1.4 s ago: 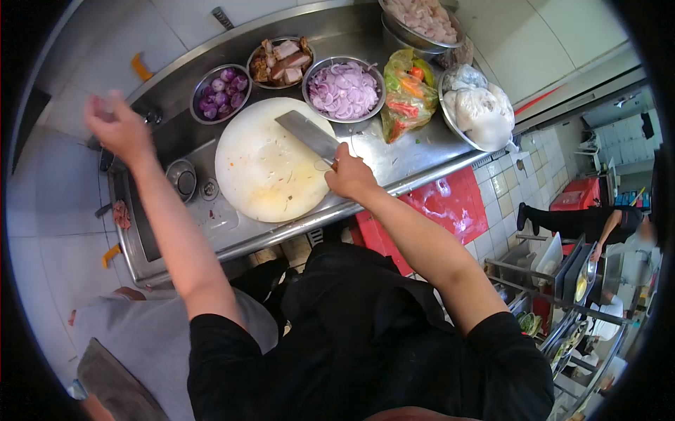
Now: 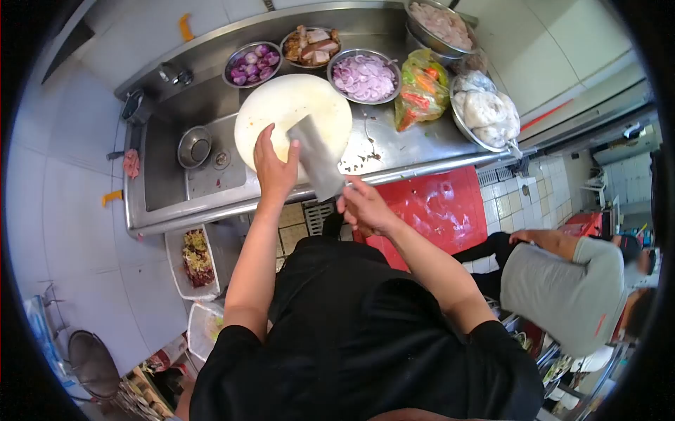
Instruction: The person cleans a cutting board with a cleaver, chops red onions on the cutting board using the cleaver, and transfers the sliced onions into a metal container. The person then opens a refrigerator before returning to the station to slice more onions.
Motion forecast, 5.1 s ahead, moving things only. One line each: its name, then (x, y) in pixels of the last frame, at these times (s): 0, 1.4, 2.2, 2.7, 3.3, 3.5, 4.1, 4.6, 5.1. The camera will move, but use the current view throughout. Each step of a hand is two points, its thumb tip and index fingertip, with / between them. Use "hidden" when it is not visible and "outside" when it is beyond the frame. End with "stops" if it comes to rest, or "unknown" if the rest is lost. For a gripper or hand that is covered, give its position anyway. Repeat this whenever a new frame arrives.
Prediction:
cleaver with wooden handle: (317, 161) (257, 119) (328, 112) (237, 120) (283, 111) (219, 111) (221, 118) (275, 111) (275, 117)
left hand: (297, 139)/(271, 121) (157, 213)/(168, 206) (287, 192)/(280, 185) (215, 186)/(201, 179) (175, 277)/(174, 281) (162, 242)/(158, 244) (171, 271)/(166, 271) (188, 256)/(180, 257) (270, 339)/(274, 339)
right hand: (345, 185)/(337, 175) (289, 134)/(269, 125) (359, 133)/(344, 122) (266, 121)/(260, 119) (286, 112)/(283, 107) (239, 112)/(238, 107) (238, 122)/(231, 114) (277, 123)/(269, 112) (302, 138)/(297, 123)

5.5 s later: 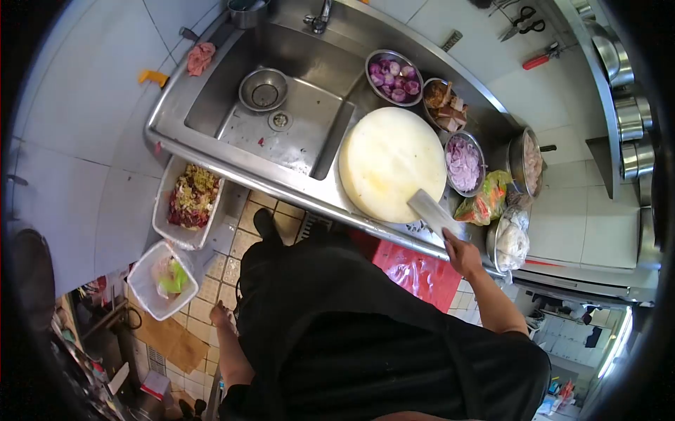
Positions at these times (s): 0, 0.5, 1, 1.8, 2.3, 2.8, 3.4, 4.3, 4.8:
cleaver with wooden handle: (433, 215) (426, 184) (354, 140) (457, 192) (442, 163) (368, 113) (376, 120) (314, 71) (306, 41)
left hand: (225, 298)/(223, 296) (194, 254)/(195, 253) (200, 210)/(198, 205) (287, 171)/(286, 160) (199, 131)/(195, 118) (274, 92)/(279, 89) (309, 23)/(310, 22) (310, 16)/(307, 23) (314, 16)/(309, 25)
right hand: (447, 240)/(448, 225) (436, 214)/(434, 198) (366, 176)/(365, 159) (463, 215)/(461, 203) (457, 188)/(452, 174) (378, 142)/(377, 130) (389, 152)/(387, 136) (319, 90)/(318, 89) (312, 63)/(312, 57)

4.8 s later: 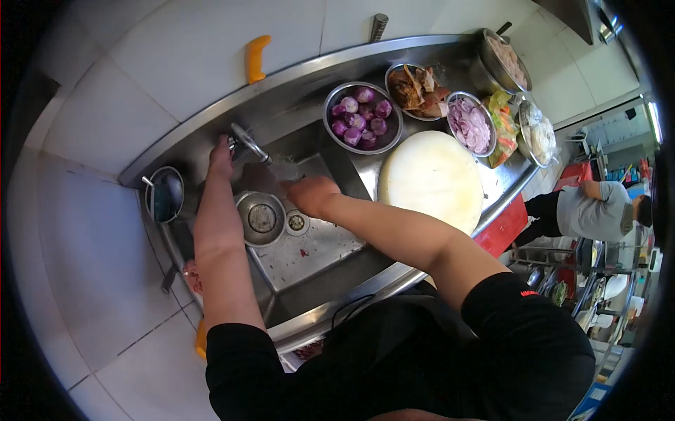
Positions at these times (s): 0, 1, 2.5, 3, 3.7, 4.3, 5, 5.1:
cleaver with wooden handle: (264, 180) (352, 191) (477, 224) (475, 226) (470, 224) (471, 229) stops
left hand: (224, 129)/(231, 141) (228, 153)/(220, 155) (455, 229)/(457, 218) (460, 227)/(458, 218) (455, 229)/(455, 219) stops
right hand: (297, 196)/(286, 185) (389, 220)/(374, 209) (486, 255)/(485, 246) (489, 254)/(487, 249) (483, 254)/(483, 247) stops

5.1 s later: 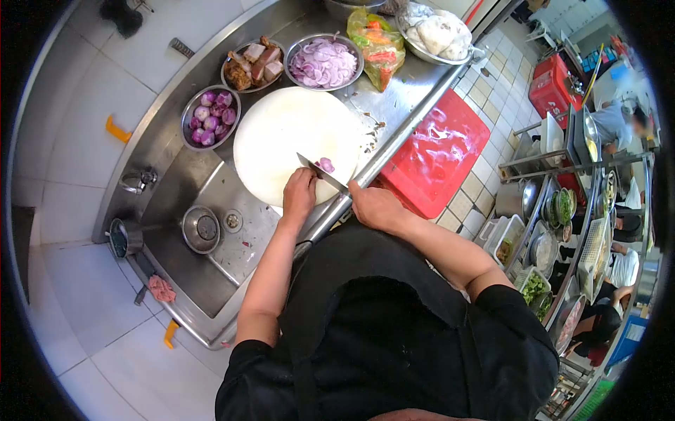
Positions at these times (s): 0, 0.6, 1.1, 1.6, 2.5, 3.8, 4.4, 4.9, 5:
cleaver with wooden handle: (324, 175) (326, 179) (327, 166) (336, 142) (319, 171) (324, 171) (321, 171) stops
small peeled red onion: (315, 177) (325, 149) stops
peeled red onion: hidden hidden (201, 127) (304, 153) (307, 171) (313, 176) stops
left hand: (315, 177)/(314, 173) (210, 132)/(199, 129) (207, 126)/(197, 125) (309, 156)/(301, 144) (309, 176)/(302, 165) (317, 180)/(310, 167) stops
right hand: (358, 198)/(358, 191) (362, 194)/(362, 188) (356, 184)/(359, 179) (362, 165)/(365, 160) (357, 196)/(356, 189) (359, 196)/(358, 190) (355, 194)/(355, 187) stops

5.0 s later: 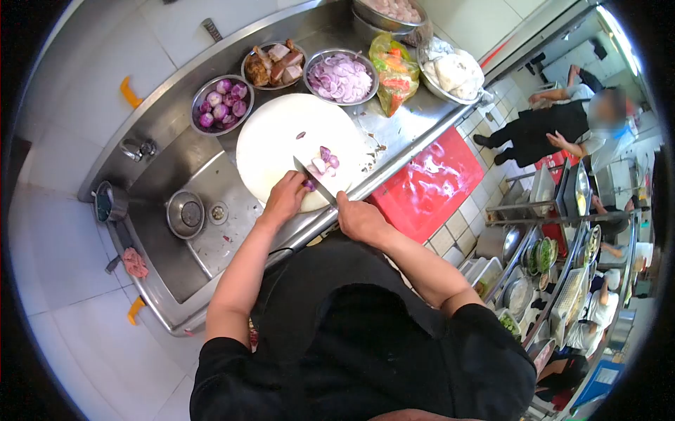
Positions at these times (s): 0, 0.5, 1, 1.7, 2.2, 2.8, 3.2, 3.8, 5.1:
cleaver with wooden handle: (316, 182) (320, 175) (317, 180) (317, 186) (317, 187) (337, 154) (321, 190) (311, 183) (305, 183)
peeled red onion: (309, 184) (311, 182) (310, 184) (309, 186) (307, 185) (321, 164) (261, 161) (299, 188) (297, 185)
left hand: (308, 187)/(305, 176) (314, 184)/(308, 175) (306, 182)/(304, 178) (304, 185)/(303, 181) (305, 182)/(305, 178) (325, 170)/(315, 156) (268, 159)/(260, 155) (299, 191)/(297, 178) (296, 187)/(297, 179)
right hand: (345, 210)/(346, 203) (344, 201)/(347, 195) (346, 208)/(347, 202) (348, 211)/(349, 205) (349, 209)/(351, 202) (352, 178)/(358, 176) (345, 207)/(345, 198) (334, 209)/(338, 203) (331, 202)/(327, 184)

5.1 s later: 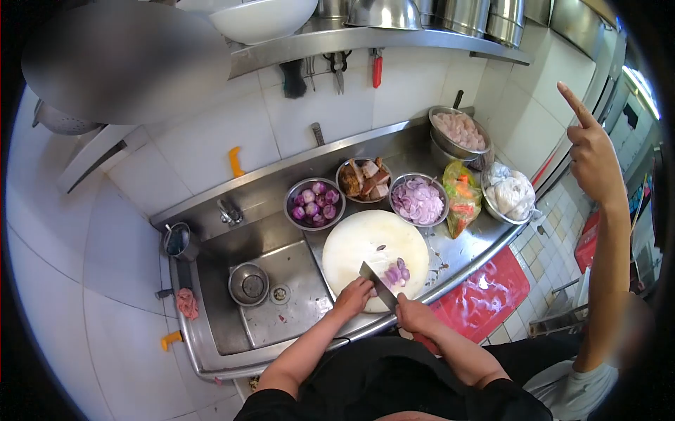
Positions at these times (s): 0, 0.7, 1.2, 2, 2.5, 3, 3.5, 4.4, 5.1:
cleaver with wooden handle: (380, 287) (373, 259) (373, 259) (373, 259) (373, 259) (373, 259) (373, 259) (374, 257) (380, 290)
cylindrical metal container: hidden hidden hidden outside outside outside (554, 165) hidden hidden
left hand: (372, 290)/(373, 283) (330, 287)/(319, 272) (315, 293)/(300, 278) (289, 302)/(277, 292) (267, 308)/(256, 301) (267, 302)/(257, 294) (303, 300)/(295, 289) (370, 290)/(367, 280) (364, 290)/(366, 285)
right hand: (399, 306)/(399, 291) (399, 88)/(427, 40) (401, 54)/(413, 23) outside outside outside (574, 206)/(571, 165) (391, 281)/(394, 267) (403, 312)/(404, 304)

